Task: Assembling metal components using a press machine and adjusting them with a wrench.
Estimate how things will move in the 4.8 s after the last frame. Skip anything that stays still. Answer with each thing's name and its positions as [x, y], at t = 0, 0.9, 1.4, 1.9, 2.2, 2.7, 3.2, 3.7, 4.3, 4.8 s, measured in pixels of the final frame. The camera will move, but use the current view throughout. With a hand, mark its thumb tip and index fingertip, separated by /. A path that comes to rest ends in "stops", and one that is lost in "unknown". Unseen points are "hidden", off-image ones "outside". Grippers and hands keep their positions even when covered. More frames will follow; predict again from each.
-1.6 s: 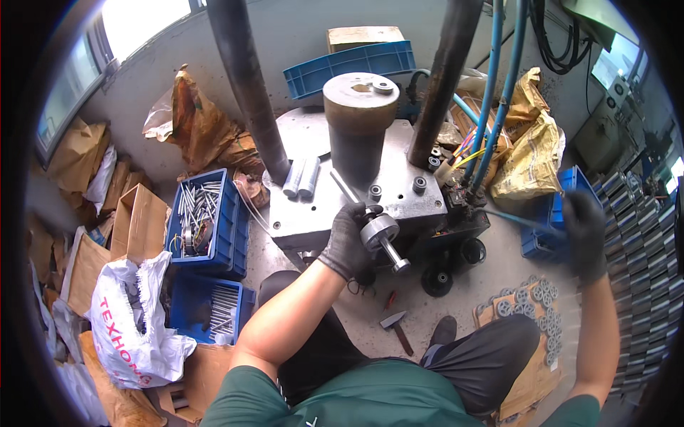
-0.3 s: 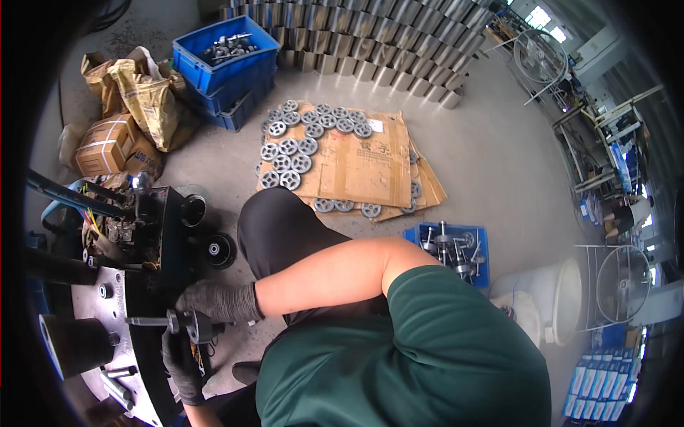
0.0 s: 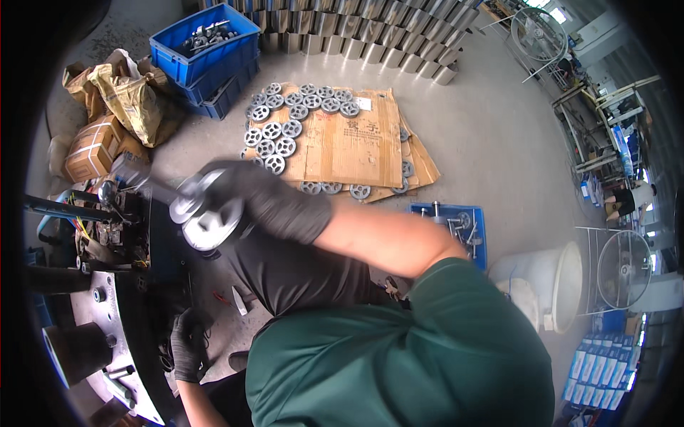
assembled gear shaft with bearings: [205, 217] [465, 222] hidden hidden hidden hidden hidden hidden hidden hidden
steel shaft: hidden hidden hidden hidden hidden hidden hidden hidden [120, 414] [116, 328]
left hand: [197, 328]/[193, 313] [215, 337]/[210, 320] [155, 372]/[138, 364] [260, 422]/[266, 416] [300, 389]/[302, 390] [299, 406]/[299, 410] [305, 404]/[303, 403] [269, 415]/[270, 413] [119, 401]/[109, 397] [136, 336]/[135, 326]
right hand: [208, 185]/[198, 196] [475, 207]/[469, 202] [323, 157]/[319, 155] [155, 243]/[149, 245] [177, 238]/[178, 236] [183, 205]/[183, 204] [187, 204]/[185, 201] [171, 238]/[169, 230] [112, 285]/[100, 282] [105, 290]/[101, 284]

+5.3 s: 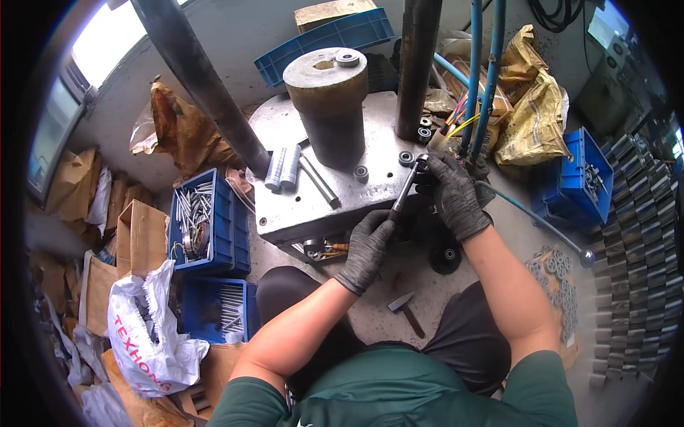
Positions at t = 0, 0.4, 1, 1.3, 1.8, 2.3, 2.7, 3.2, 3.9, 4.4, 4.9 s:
steel shaft: [403, 194] [417, 201] [532, 256] [528, 329] [531, 312] [536, 295] [524, 297] [525, 297] [532, 303] [532, 322] [531, 319]
left hand: [393, 223]/[396, 216] [404, 230]/[406, 222] [401, 248]/[404, 240] [397, 252]/[400, 246] [394, 272]/[399, 264] [394, 281]/[397, 273] [384, 284]/[390, 274] [376, 285]/[381, 275] [382, 288]/[386, 279] [374, 287]/[377, 278] [368, 286]/[372, 277]
right hand: [429, 160]/[422, 159] [420, 197]/[413, 187] [523, 254]/[518, 256] [541, 324]/[533, 326] [538, 309]/[533, 310] [529, 287]/[530, 291] [512, 293]/[528, 299] [521, 292]/[530, 305] [524, 313]/[531, 316] [529, 329]/[536, 323] [528, 324]/[535, 324]

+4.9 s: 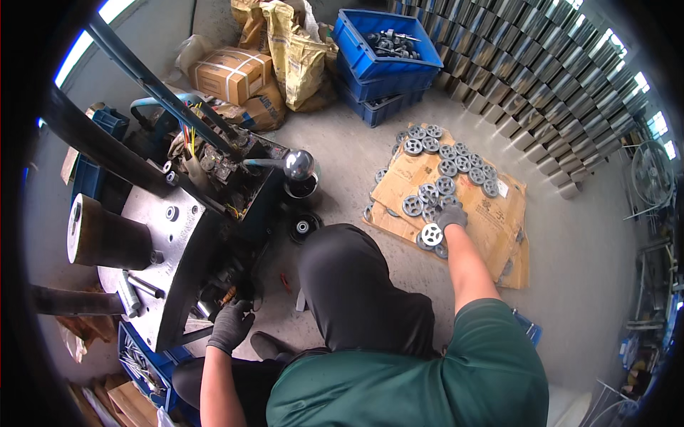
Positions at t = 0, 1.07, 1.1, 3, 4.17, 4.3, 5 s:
steel shaft: [439, 205] [417, 215] [420, 216] [192, 289] [200, 287] [194, 290] [53, 250]
spoked metal gear: hidden hidden hidden [290, 246] [258, 263] [250, 265] [76, 243]
long steel sleeve tube: [144, 286] [144, 286] [144, 286] [144, 286] [143, 270] [136, 262] hidden
small bearing ring: hidden hidden hidden [181, 287] [182, 280] [181, 284] [44, 246]
left hand: [251, 319]/[249, 309] [254, 318]/[253, 308] [256, 316]/[254, 306] [216, 289]/[225, 275] [215, 284]/[213, 281] [210, 289]/[205, 283] [63, 242]/[59, 240]
right hand: [439, 213]/[448, 206] [435, 218]/[436, 211] [438, 220]/[439, 212] [218, 271]/[222, 256] [250, 287]/[242, 267] [250, 289]/[244, 271] [253, 296]/[251, 278]

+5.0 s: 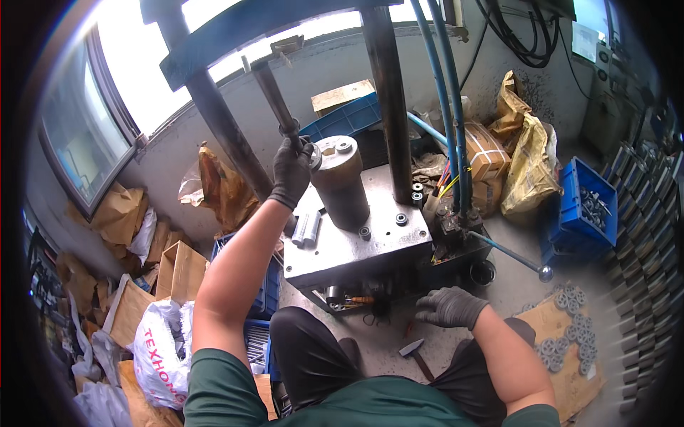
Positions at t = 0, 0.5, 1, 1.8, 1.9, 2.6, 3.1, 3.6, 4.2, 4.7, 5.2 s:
steel shaft: [294, 139] [323, 119] [328, 125] [330, 126] [328, 125] [327, 125] [327, 125] [328, 125] [327, 126] [331, 125] [332, 130]
spoked metal gear: [310, 157] [339, 141] stops
long steel sleeve tube: [273, 94] [307, 74] [320, 84] [324, 81] stops
press lever with ball knob: [508, 251] [508, 251] [508, 251] [496, 266] [496, 266] [495, 265] [495, 265] [495, 266] [491, 260] [501, 209] [496, 268]
small bearing ring: [289, 127] [318, 105] [325, 116] [328, 115] [325, 115] [324, 115] [325, 115] [327, 115] [325, 119] [329, 118] [330, 116]
left hand: [311, 146]/[308, 141] [339, 132]/[333, 131] [340, 129]/[331, 124] [339, 127]/[327, 122] [336, 125]/[319, 116] [327, 119]/[307, 99] [327, 128]/[309, 96] [327, 129]/[311, 97] [327, 126]/[308, 100] [338, 125]/[324, 113] [318, 119]/[324, 115]
right hand: [420, 318]/[423, 306] [424, 327]/[427, 311] [460, 303]/[457, 282] [495, 324]/[509, 315] [495, 322]/[509, 316] [499, 318]/[510, 311] [501, 315]/[510, 311] [500, 316]/[510, 310] [509, 302]/[511, 291] [518, 142]/[519, 136] [505, 321]/[505, 312]

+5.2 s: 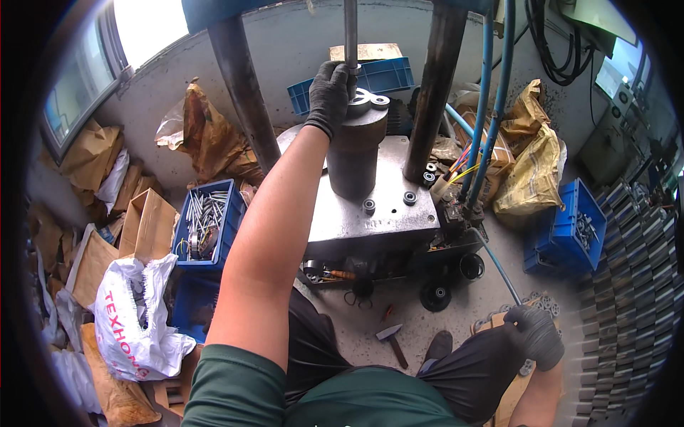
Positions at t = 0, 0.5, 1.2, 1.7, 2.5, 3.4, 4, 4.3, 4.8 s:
long steel sleeve tube: [351, 31] [344, 34] [346, 43] stops
press lever with ball knob: [499, 268] [498, 265] [500, 261] [502, 261] [499, 258] [520, 202] [523, 201] [523, 201] [504, 250]
small ball bearing: [369, 205] [369, 205] [369, 205] [369, 205] [369, 205] [369, 205] [369, 205] [377, 212] [390, 224]
small bearing ring: [354, 67] [348, 70] [349, 79] stops
left hand: [339, 67]/[346, 65] [339, 68]/[347, 68] [339, 76]/[351, 72] [339, 77]/[351, 74] [339, 78]/[351, 74] [336, 76]/[348, 70] [325, 77]/[320, 68] [365, 192]/[367, 177] [366, 210]/[364, 203]
right hand: [507, 324]/[507, 315] [512, 317]/[511, 306] [520, 309]/[517, 299] [520, 311]/[517, 300] [521, 306]/[517, 294] [551, 127]/[556, 135] [550, 133]/[555, 137] [548, 132]/[556, 143] [541, 244]/[546, 236]

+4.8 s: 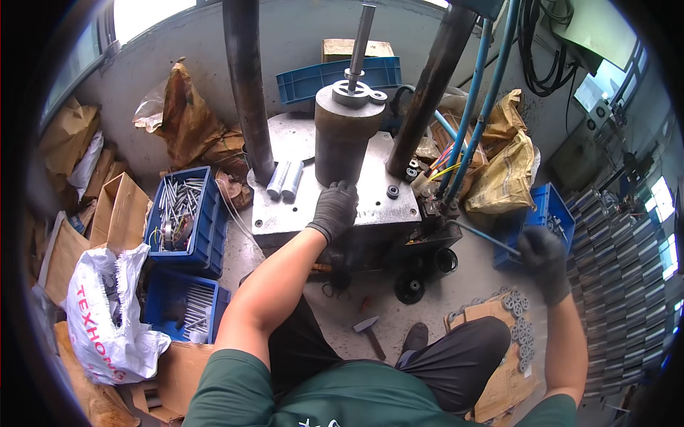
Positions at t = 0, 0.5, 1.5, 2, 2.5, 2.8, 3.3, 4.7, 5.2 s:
steel shaft: [352, 84] [352, 84] [354, 78] [352, 81] [356, 80] [346, 78] [339, 73] [356, 71] [358, 72]
spoked metal gear: [351, 93] [351, 93] [357, 97] [359, 96] [362, 96] [354, 90] [339, 72] [357, 64] [359, 64]
long steel sleeve tube: [361, 38] [361, 38] [360, 37] [358, 40] [361, 39] [344, 34] [270, 54] [322, 11] [330, 8]
press lever with ball knob: [492, 240] [520, 248] [520, 248] [520, 248] [520, 248] [520, 248] [520, 248] [508, 230] [505, 196]
small ball bearing: [378, 215] [394, 228] [409, 248] [408, 220] [393, 168] [383, 139] [367, 94] [365, 99] [363, 99]
small bearing ring: [354, 74] [354, 74] [354, 76] [354, 77] [356, 76] [347, 72] [316, 66] [343, 49] [346, 47]
left hand: [351, 202]/[349, 194] [392, 223]/[393, 213] [368, 71]/[350, 68] [361, 83]/[354, 72] [363, 84]/[354, 72] [362, 77]/[352, 68] [331, 57]/[313, 51] [358, 53]/[350, 53] [355, 53]/[351, 52]
right hand: [522, 237]/[526, 231] [417, 261]/[423, 239] [406, 255]/[412, 245] [408, 227]/[411, 220] [375, 102]/[374, 93] [366, 103]/[368, 93] [361, 101]/[370, 84] [523, 218]/[526, 218] [525, 134]/[529, 129]

